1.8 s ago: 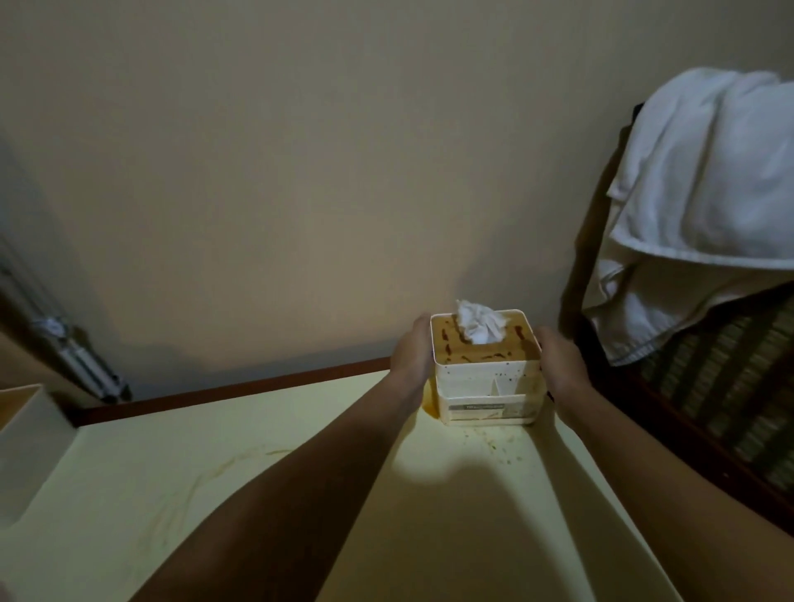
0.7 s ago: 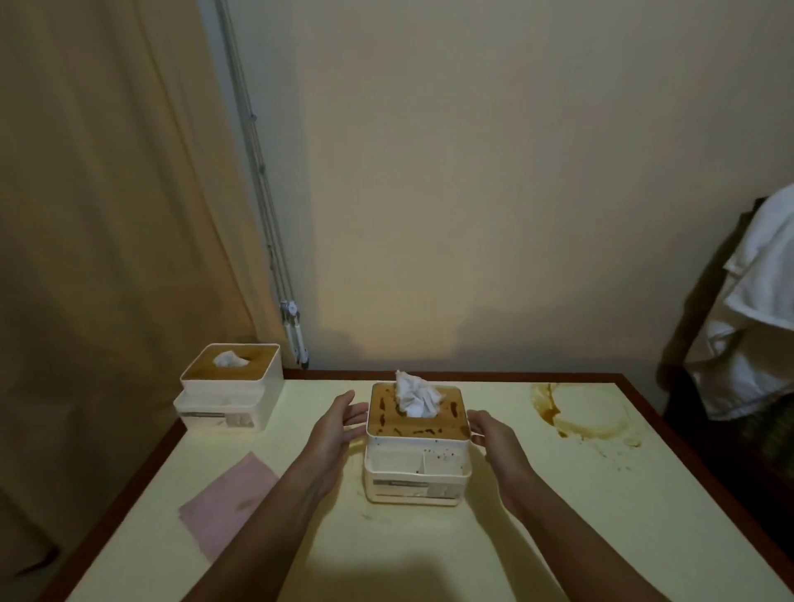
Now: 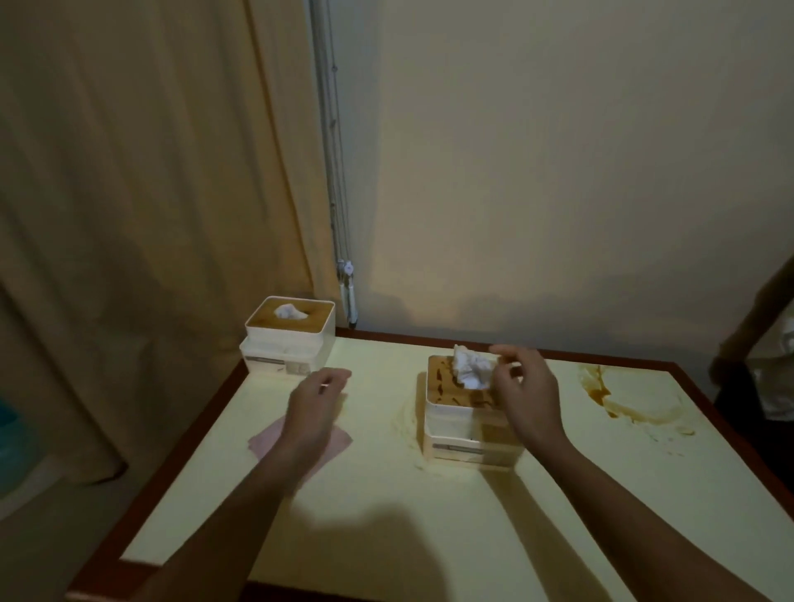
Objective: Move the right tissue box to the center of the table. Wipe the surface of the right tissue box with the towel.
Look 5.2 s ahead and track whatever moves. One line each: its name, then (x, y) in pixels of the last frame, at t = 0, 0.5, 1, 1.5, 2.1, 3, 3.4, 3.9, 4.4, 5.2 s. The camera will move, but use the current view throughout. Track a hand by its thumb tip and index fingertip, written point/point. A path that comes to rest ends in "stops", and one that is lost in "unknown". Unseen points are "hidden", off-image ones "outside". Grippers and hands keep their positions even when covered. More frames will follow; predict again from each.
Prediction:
stained white tissue box with wooden lid: (470, 412) (470, 412) (470, 412) (470, 412) (480, 413) (486, 414) (477, 415) stops
small pink towel: (298, 447) (298, 447) (288, 440) (391, 418) (607, 419) (517, 445) (513, 436) (509, 426) (513, 419) (521, 406)
left hand: (344, 379)/(353, 369) (237, 465)/(240, 452) (243, 466)/(241, 439) (236, 463)/(233, 447) (481, 377)/(440, 362) (517, 397)/(454, 342) (499, 382)/(456, 346) (500, 385)/(456, 346) stops
right hand: (497, 362)/(492, 350) (338, 484)/(313, 450) (310, 443)/(314, 437) (383, 355)/(398, 376) (637, 392)/(601, 398) (556, 401)/(531, 417) unknown

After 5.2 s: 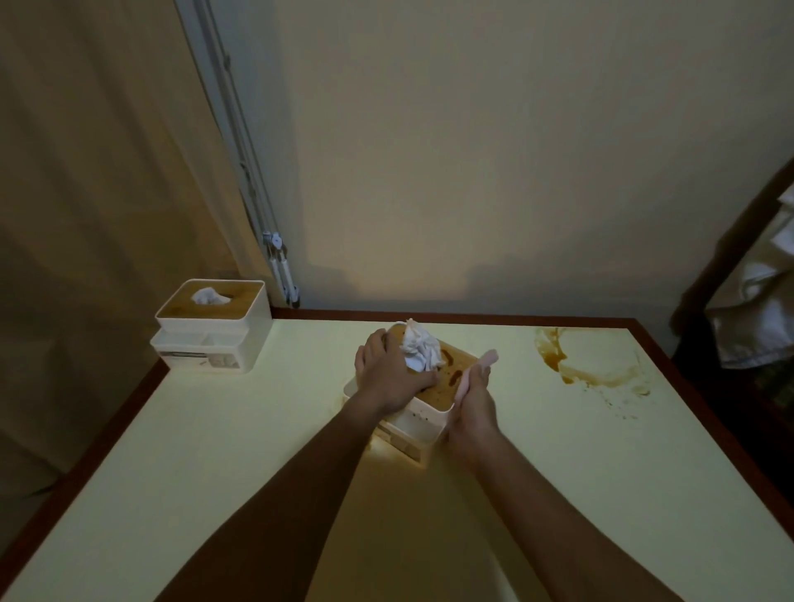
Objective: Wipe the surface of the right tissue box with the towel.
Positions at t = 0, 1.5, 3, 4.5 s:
stained white tissue box with wooden lid: (416, 400) (430, 394) (425, 386) (421, 386)
small pink towel: (470, 381) (535, 392) (466, 390) (465, 390)
left hand: (441, 368)/(396, 324) (428, 408)/(453, 304) (447, 356)/(414, 323) (442, 357)/(417, 327)
right hand: (482, 358)/(464, 377) (570, 367)/(529, 367) (451, 374)/(463, 376) (459, 369)/(457, 380)

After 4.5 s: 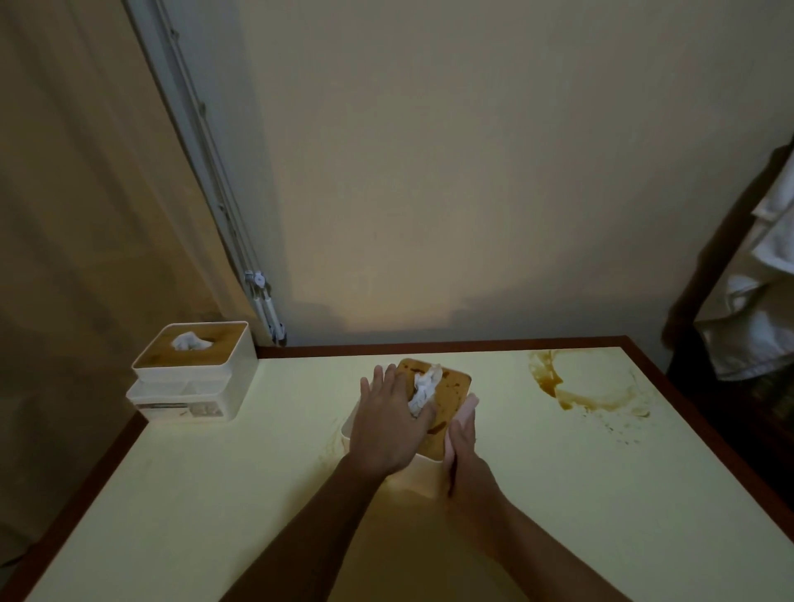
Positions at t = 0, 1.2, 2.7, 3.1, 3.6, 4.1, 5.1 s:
small pink towel: (460, 426) (528, 404) (471, 401) (472, 396) (474, 392) (474, 389) (516, 413)
left hand: (435, 394)/(407, 361) (462, 436)/(422, 344) (438, 396)/(418, 360) (437, 396)/(418, 363) (437, 397)/(418, 363) (437, 396)/(419, 364) (452, 391)/(417, 361)
right hand: (452, 406)/(452, 415) (559, 385)/(527, 385) (475, 381)/(453, 393) (470, 371)/(441, 392) (476, 364)/(439, 389) (476, 364)/(443, 390) (548, 388)/(510, 384)

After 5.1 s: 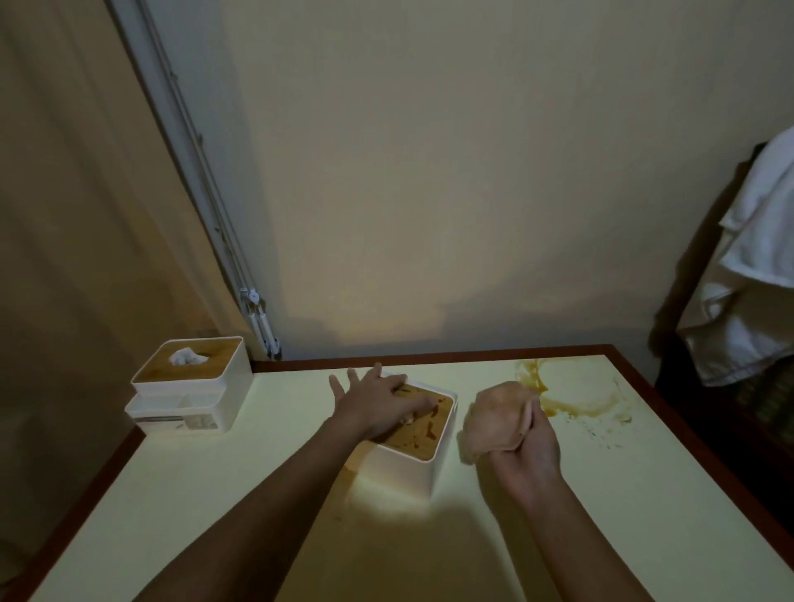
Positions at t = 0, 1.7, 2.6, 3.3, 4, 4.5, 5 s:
small pink towel: (498, 420) (436, 434) (438, 432) (432, 447) (438, 422) (483, 420) (508, 387)
left hand: (434, 398)/(403, 371) (418, 427)/(366, 368) (420, 428)/(368, 373) (418, 427)/(367, 372) (417, 427)/(367, 372) (418, 432)/(383, 370) (387, 438)/(429, 352)
right hand: (526, 394)/(492, 391) (437, 415)/(445, 401) (432, 412)/(424, 412) (419, 437)/(416, 441) (431, 389)/(434, 401) (498, 409)/(482, 411) (540, 370)/(517, 355)

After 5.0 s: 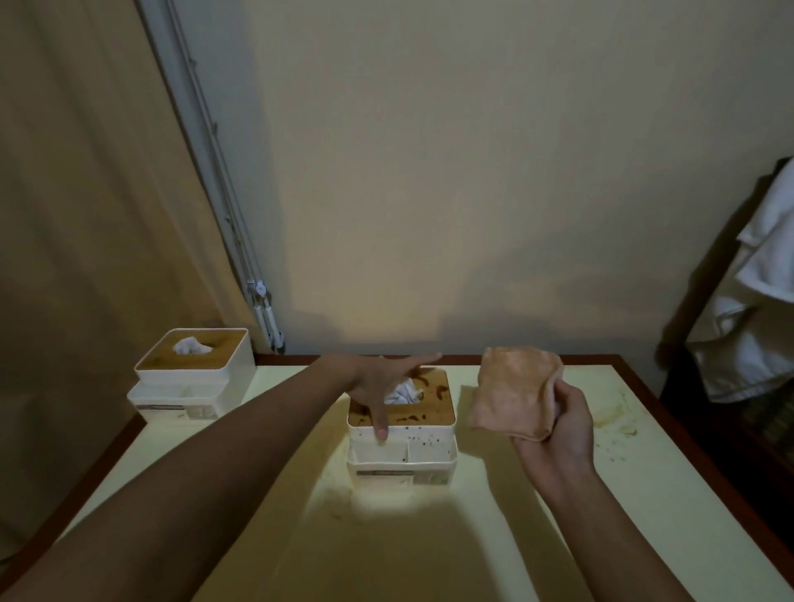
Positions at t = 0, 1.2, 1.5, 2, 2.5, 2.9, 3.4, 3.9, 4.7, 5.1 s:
small pink towel: (515, 393) (390, 402) (381, 403) (369, 416) (389, 456) (370, 438) (359, 439) (371, 440) (380, 449) (364, 446)
left hand: (389, 439)/(436, 354) (345, 371)/(319, 332) (332, 380)/(341, 362) (321, 379)/(325, 384) (350, 470)/(354, 463) (348, 384)/(350, 370) (355, 381)/(364, 363) stops
right hand: (549, 378)/(526, 362) (436, 382)/(471, 313) (442, 377)/(425, 340) (421, 407)/(436, 413) (413, 455)/(413, 442) (389, 434)/(390, 422) (355, 434)/(367, 419) (378, 416)/(382, 418) (385, 434)/(391, 432) (360, 426)/(377, 427)

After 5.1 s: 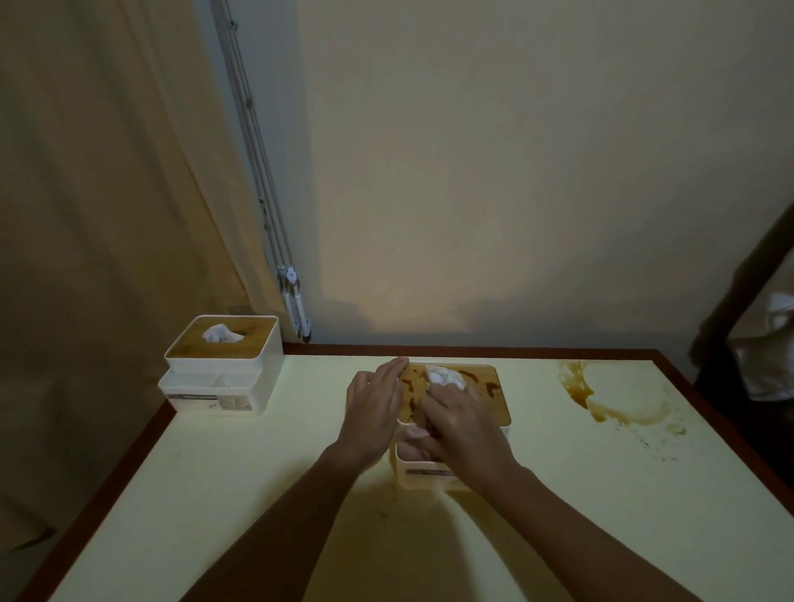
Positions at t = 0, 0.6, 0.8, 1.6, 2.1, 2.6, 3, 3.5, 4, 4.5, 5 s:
small pink towel: (414, 443) (410, 442) (423, 441) (504, 384) (482, 446) (475, 447) (475, 446) (468, 445) (482, 443) (478, 446) (542, 382)
left hand: (397, 379)/(406, 357) (398, 379)/(405, 356) (398, 379)/(407, 357) (401, 375)/(405, 355) (461, 426)/(409, 356) (455, 421)/(404, 354) stops
right hand: (409, 421)/(428, 423) (403, 434)/(419, 430) (431, 414)/(451, 423) (517, 363)/(531, 349) (486, 451)/(484, 444) (477, 446)/(488, 438) (479, 437)/(487, 429) (472, 443)/(482, 427) (485, 436)/(498, 422) (486, 449)/(495, 431) (553, 357)/(564, 355)

